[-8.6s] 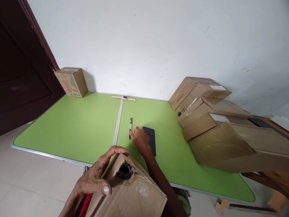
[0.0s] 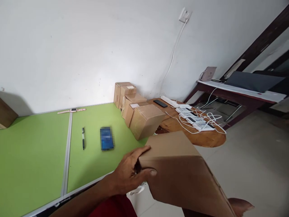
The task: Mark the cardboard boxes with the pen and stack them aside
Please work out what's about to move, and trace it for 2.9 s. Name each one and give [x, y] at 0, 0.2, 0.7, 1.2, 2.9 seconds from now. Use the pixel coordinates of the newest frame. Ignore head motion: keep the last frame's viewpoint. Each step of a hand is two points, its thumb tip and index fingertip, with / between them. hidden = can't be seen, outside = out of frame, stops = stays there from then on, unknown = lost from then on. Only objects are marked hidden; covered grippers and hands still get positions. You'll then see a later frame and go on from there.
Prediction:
plain brown cardboard box with a torn corner: [183, 174] [185, 154] [159, 129] hidden hidden
green-printed coconut cardboard box: [6, 115] [6, 115] [6, 115] [6, 115] outside
left hand: [156, 172]/[148, 145] [164, 152]/[158, 144] [152, 135]/[147, 125] [59, 135]/[61, 134] outside
right hand: [235, 191]/[187, 160] [214, 165]/[184, 150] [170, 147]/[165, 144] [69, 165]/[74, 174] [24, 155]/[37, 143]

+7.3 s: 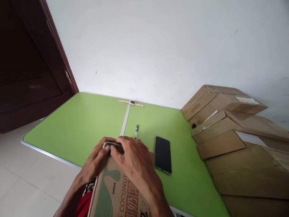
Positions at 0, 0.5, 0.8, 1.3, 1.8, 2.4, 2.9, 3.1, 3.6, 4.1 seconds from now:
green-printed coconut cardboard box: [120, 184] [113, 189] [117, 184] [118, 181] [120, 188] [115, 191] [115, 191] [120, 186] [116, 181] [114, 183]
black and clear pen: [136, 131] [136, 131] [136, 131] [143, 129] [172, 174] [136, 182] [145, 174] [167, 147] [149, 139] [143, 136]
left hand: [109, 145]/[116, 142] [101, 146]/[109, 143] [103, 158]/[106, 146] [107, 164]/[108, 143] [111, 170]/[111, 143] [112, 170]/[111, 143] [113, 170]/[111, 143] [112, 167]/[110, 144] [106, 156]/[105, 142] [106, 156]/[105, 142]
right hand: [110, 146]/[112, 147] [103, 149]/[103, 149] [138, 133]/[143, 143] [140, 129]/[141, 139] [142, 161]/[139, 158] [116, 170]/[110, 165] [124, 166]/[121, 162] [147, 137]/[142, 136] unknown

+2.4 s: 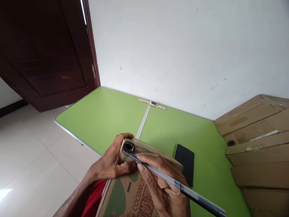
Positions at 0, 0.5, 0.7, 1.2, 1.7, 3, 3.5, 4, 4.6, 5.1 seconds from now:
green-printed coconut cardboard box: [135, 184] [135, 184] [141, 181] [137, 175] [135, 176] [132, 181] [171, 182] [140, 182] [138, 183] [135, 183]
black and clear pen: [174, 183] [189, 177] [217, 156] [177, 143] [164, 139] stops
black smartphone: [185, 163] [185, 163] [185, 163] [185, 163] [192, 160] hidden hidden hidden [192, 171] [187, 177]
left hand: [134, 164]/[134, 138] [134, 164]/[133, 138] [134, 161]/[132, 139] [130, 150]/[127, 136] [130, 149]/[126, 136] [138, 167]/[133, 138] [139, 185]/[137, 143] [137, 164]/[131, 138] [134, 158]/[129, 137] [133, 158]/[129, 137]
right hand: [141, 165]/[136, 159] [151, 164]/[147, 159] [180, 141]/[172, 138] unknown

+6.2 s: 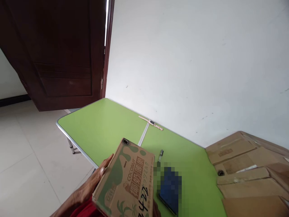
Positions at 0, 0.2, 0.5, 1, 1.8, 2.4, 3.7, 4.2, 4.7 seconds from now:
green-printed coconut cardboard box: [127, 181] [115, 168] [109, 124] [107, 107] [112, 91] [113, 90] [116, 89] stops
left hand: [102, 167]/[113, 156] [84, 148]/[104, 148] [92, 127]/[96, 121] [112, 128]/[90, 116] [111, 108]/[99, 99] [111, 106]/[102, 98] [111, 104]/[107, 102] unknown

